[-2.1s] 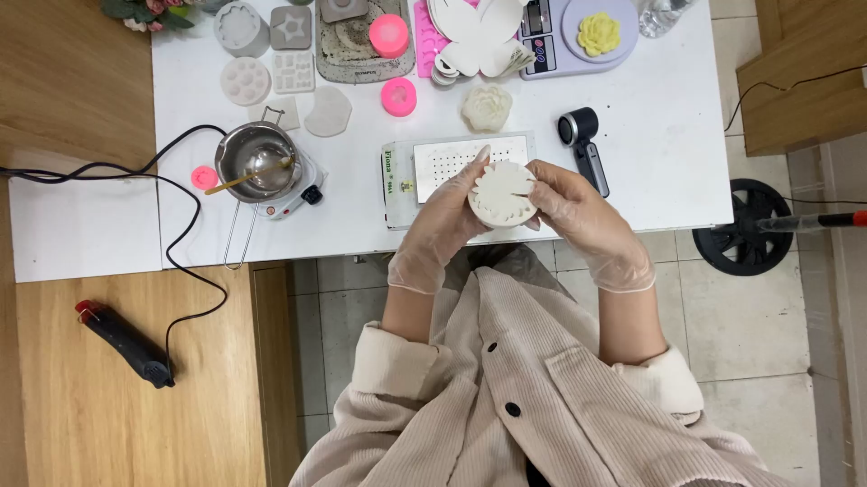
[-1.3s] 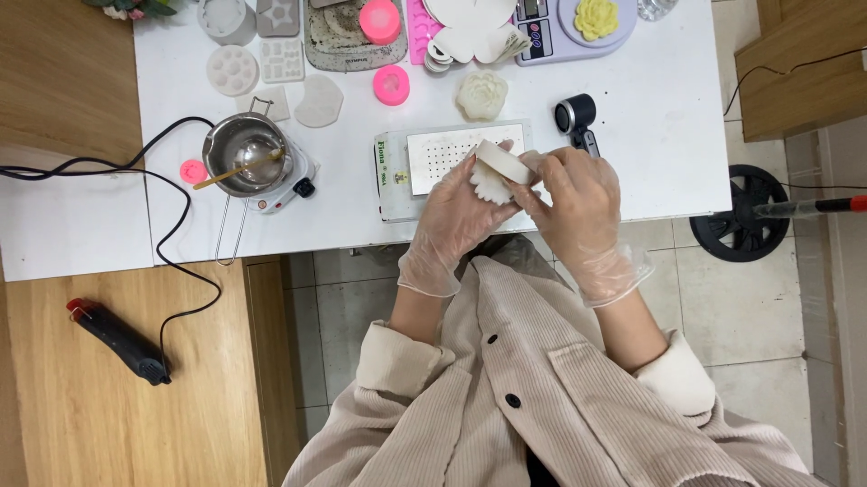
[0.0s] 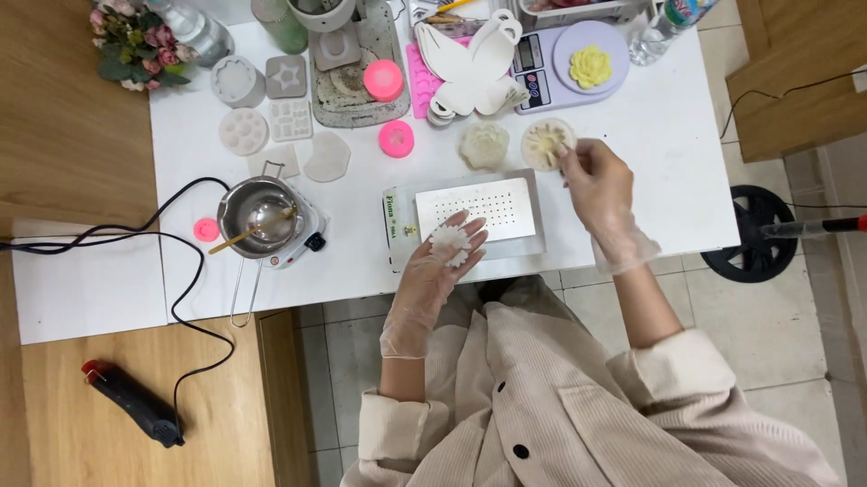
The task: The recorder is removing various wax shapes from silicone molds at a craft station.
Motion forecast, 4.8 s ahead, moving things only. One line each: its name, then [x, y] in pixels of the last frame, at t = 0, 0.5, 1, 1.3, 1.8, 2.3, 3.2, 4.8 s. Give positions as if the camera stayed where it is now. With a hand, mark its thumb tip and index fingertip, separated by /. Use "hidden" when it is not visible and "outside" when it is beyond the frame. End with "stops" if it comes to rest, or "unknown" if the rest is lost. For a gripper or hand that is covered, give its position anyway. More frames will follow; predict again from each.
round white silicone daisy mold: [547, 143] [427, 161] [425, 139] stops
white wax daisy: [450, 245] [424, 233] [446, 198] [486, 186] [510, 155] [618, 54] [597, 62] [595, 59]
square taupe silicone mold with oval cavity: [335, 45] [335, 45] [335, 45] [335, 45] [335, 45] [335, 45] [335, 45] [333, 66]
left hand: [455, 239]/[463, 216] [390, 214]/[438, 202] [402, 195]/[453, 174] [442, 178]/[493, 170] [477, 175]/[481, 169] [433, 202]/[441, 197] [442, 198]/[453, 197] [323, 56]/[334, 66]
right hand: [564, 153]/[569, 151] [441, 164]/[428, 144] [469, 215]/[469, 143] [486, 224]/[496, 140] [503, 191]/[518, 117] [600, 77]/[642, 29] [585, 88]/[619, 50] [643, 196]/[658, 154]

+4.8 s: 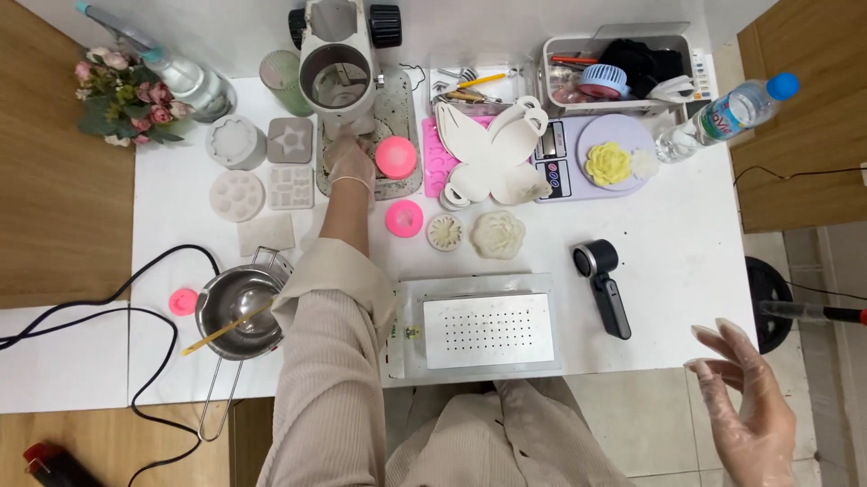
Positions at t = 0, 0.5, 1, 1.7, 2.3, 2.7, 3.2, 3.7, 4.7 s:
square taupe silicone mold with oval cavity: [348, 139] [353, 138] [561, 377] [605, 464] [591, 471] [577, 419] [620, 429] [604, 411] [593, 376]
white oval wax ring: hidden hidden [563, 375] [602, 456] [587, 456] [570, 402] [614, 413] [598, 399] [589, 366]
left hand: [337, 122]/[348, 133] [340, 139]/[328, 147] [534, 416]/[530, 397] outside [541, 455]/[554, 462] outside/[540, 455] outside [542, 432]/[567, 419] [521, 413]/[535, 407]
right hand: [701, 373]/[722, 327] [678, 358]/[679, 321] [624, 375]/[588, 365] [692, 462]/[665, 465] outside/[634, 486] outside/[630, 458] outside/[695, 480] [728, 478]/[695, 471] [723, 466]/[664, 441]

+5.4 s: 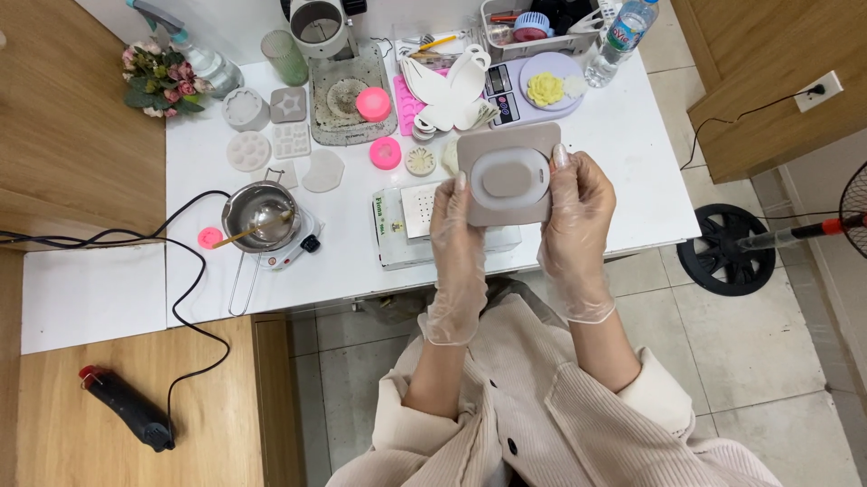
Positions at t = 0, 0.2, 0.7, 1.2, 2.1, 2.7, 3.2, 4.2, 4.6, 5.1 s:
square taupe silicone mold with oval cavity: [509, 176] [505, 192] [503, 188] [507, 202] [507, 194] [517, 197] [509, 197] stops
white oval wax ring: [509, 179] [505, 193] [503, 191] [507, 204] [507, 198] [517, 197] [508, 198] stops
left hand: [453, 180]/[466, 175] [446, 171]/[460, 164] [449, 170]/[473, 167] [470, 175]/[472, 203] [463, 179]/[477, 195] [467, 183]/[494, 189] [460, 184]/[487, 182] [453, 184]/[482, 179] stops
right hand: [561, 158]/[547, 177] [554, 164]/[539, 183] [551, 162]/[542, 188] [539, 155]/[526, 177] [539, 163]/[529, 192] [569, 160]/[529, 175] [557, 170]/[522, 176] [547, 186]/[510, 172] [551, 187]/[513, 169] [549, 177]/[514, 168]

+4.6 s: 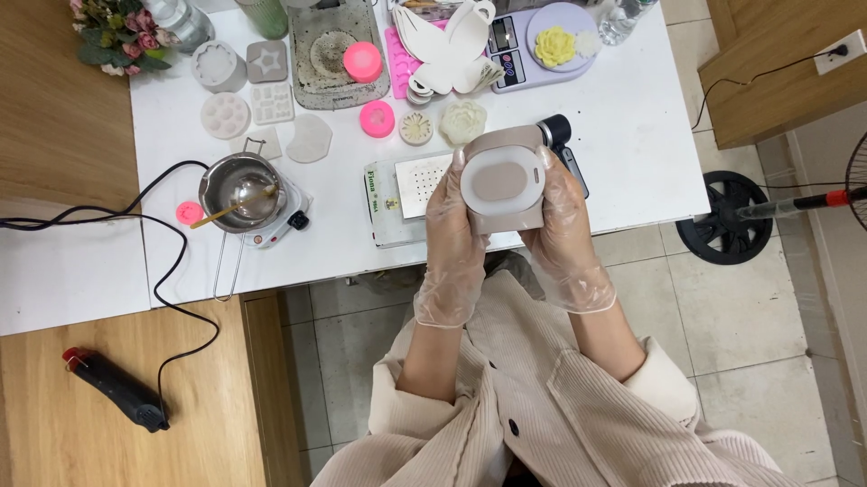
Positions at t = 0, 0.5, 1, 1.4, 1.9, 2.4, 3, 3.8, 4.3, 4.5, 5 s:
square taupe silicone mold with oval cavity: [503, 180] [506, 179] [478, 161] [518, 172] [525, 169] [520, 178] [512, 180] [523, 184] [519, 181] [513, 178] [507, 184]
white oval wax ring: [503, 180] [506, 179] [478, 166] [518, 175] [525, 171] [520, 178] [513, 182] [523, 185] [517, 183] [512, 179] [507, 187]
left hand: [452, 159]/[484, 149] [454, 161]/[483, 150] [431, 173]/[458, 170] [478, 165]/[482, 162] [485, 156]/[489, 167] [468, 150]/[499, 149] [472, 153]/[488, 173] [511, 199]/[503, 173] [490, 186]/[496, 166] [494, 185]/[495, 166] [502, 194]/[497, 169]
right hand: [558, 169]/[516, 146] [557, 157]/[517, 144] [549, 147]/[507, 164] [555, 134]/[542, 156] [565, 134]/[531, 156] [576, 136]/[523, 145] [525, 183]/[515, 173] [532, 179]/[519, 178] [525, 192]/[522, 173] [522, 186]/[518, 171] [528, 187]/[515, 172]

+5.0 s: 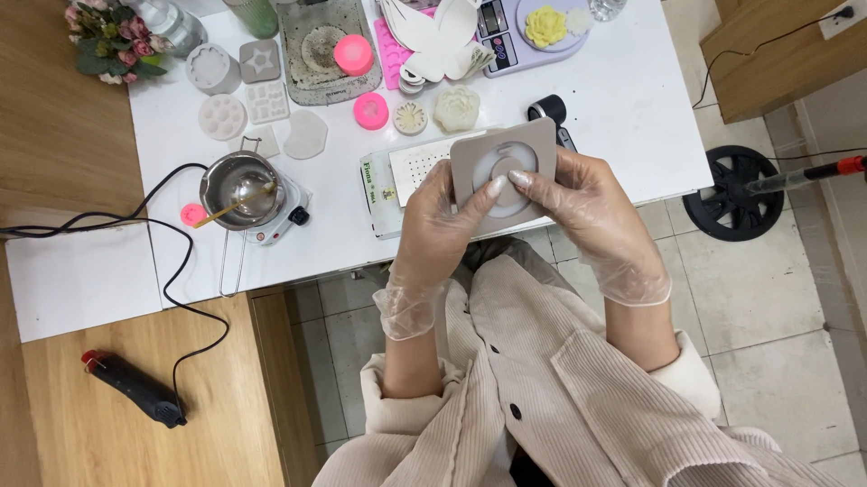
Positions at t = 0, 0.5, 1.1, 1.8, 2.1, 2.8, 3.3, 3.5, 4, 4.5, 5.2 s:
square taupe silicone mold with oval cavity: [504, 176] [512, 174] [520, 197] [512, 185] [509, 185] [505, 193] [508, 188] [512, 189] [515, 184] stops
white oval wax ring: [504, 179] [512, 176] [520, 197] [512, 186] [509, 185] [497, 191] [503, 188] [508, 189] [514, 184] stops
left hand: [498, 186]/[493, 161] [480, 163]/[493, 152] [490, 154]/[485, 162] [465, 150]/[492, 149] [462, 152]/[500, 152] [454, 152]/[489, 149] [457, 153]/[497, 151] [462, 152]/[499, 150] [470, 149]/[502, 145] stops
right hand: [524, 179]/[512, 163] [533, 152]/[515, 149] [548, 131]/[535, 161] [563, 130]/[528, 165] [552, 135]/[510, 146] [529, 183]/[516, 153] [541, 175]/[515, 148] [541, 172]/[516, 153] [542, 160]/[516, 149] stops

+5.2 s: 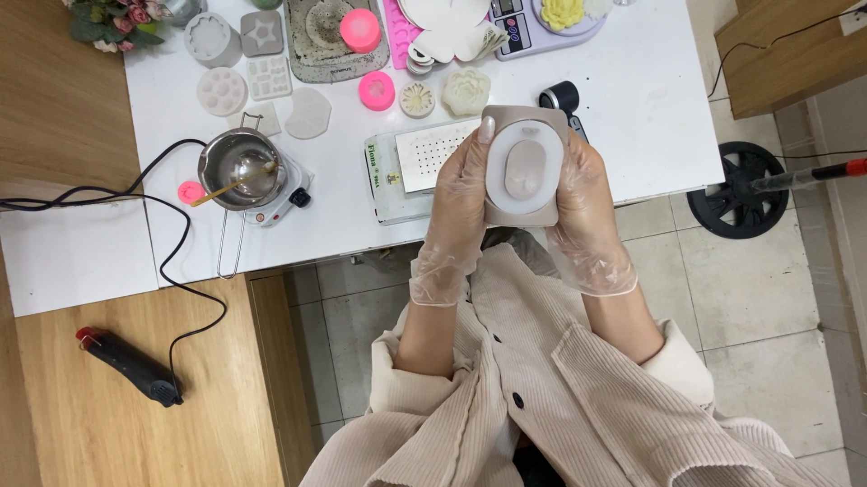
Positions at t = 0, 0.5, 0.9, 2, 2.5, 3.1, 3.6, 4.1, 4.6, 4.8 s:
square taupe silicone mold with oval cavity: [524, 166] [526, 167] [526, 167] [527, 169] [528, 168] [527, 168] [509, 166] [514, 166] [509, 163] [504, 151]
white oval wax ring: [524, 166] [526, 167] [526, 167] [527, 168] [526, 167] [526, 167] [506, 159] [509, 160] [503, 157] [497, 151]
left hand: [480, 129]/[511, 125] [482, 128]/[514, 128] [483, 130]/[514, 129] [483, 131]/[513, 128] [482, 134]/[511, 126] [482, 132]/[511, 127] [461, 132]/[494, 130] [463, 131]/[497, 131] [456, 127]/[492, 124] [453, 131]/[484, 124]
right hand: [554, 145]/[527, 134] [556, 142]/[528, 131] [555, 145]/[528, 136] [552, 143]/[529, 137] [550, 143]/[529, 138] [552, 143]/[529, 137] [535, 147]/[509, 136] [535, 161]/[513, 147] [537, 158]/[507, 155] [543, 142]/[518, 131]

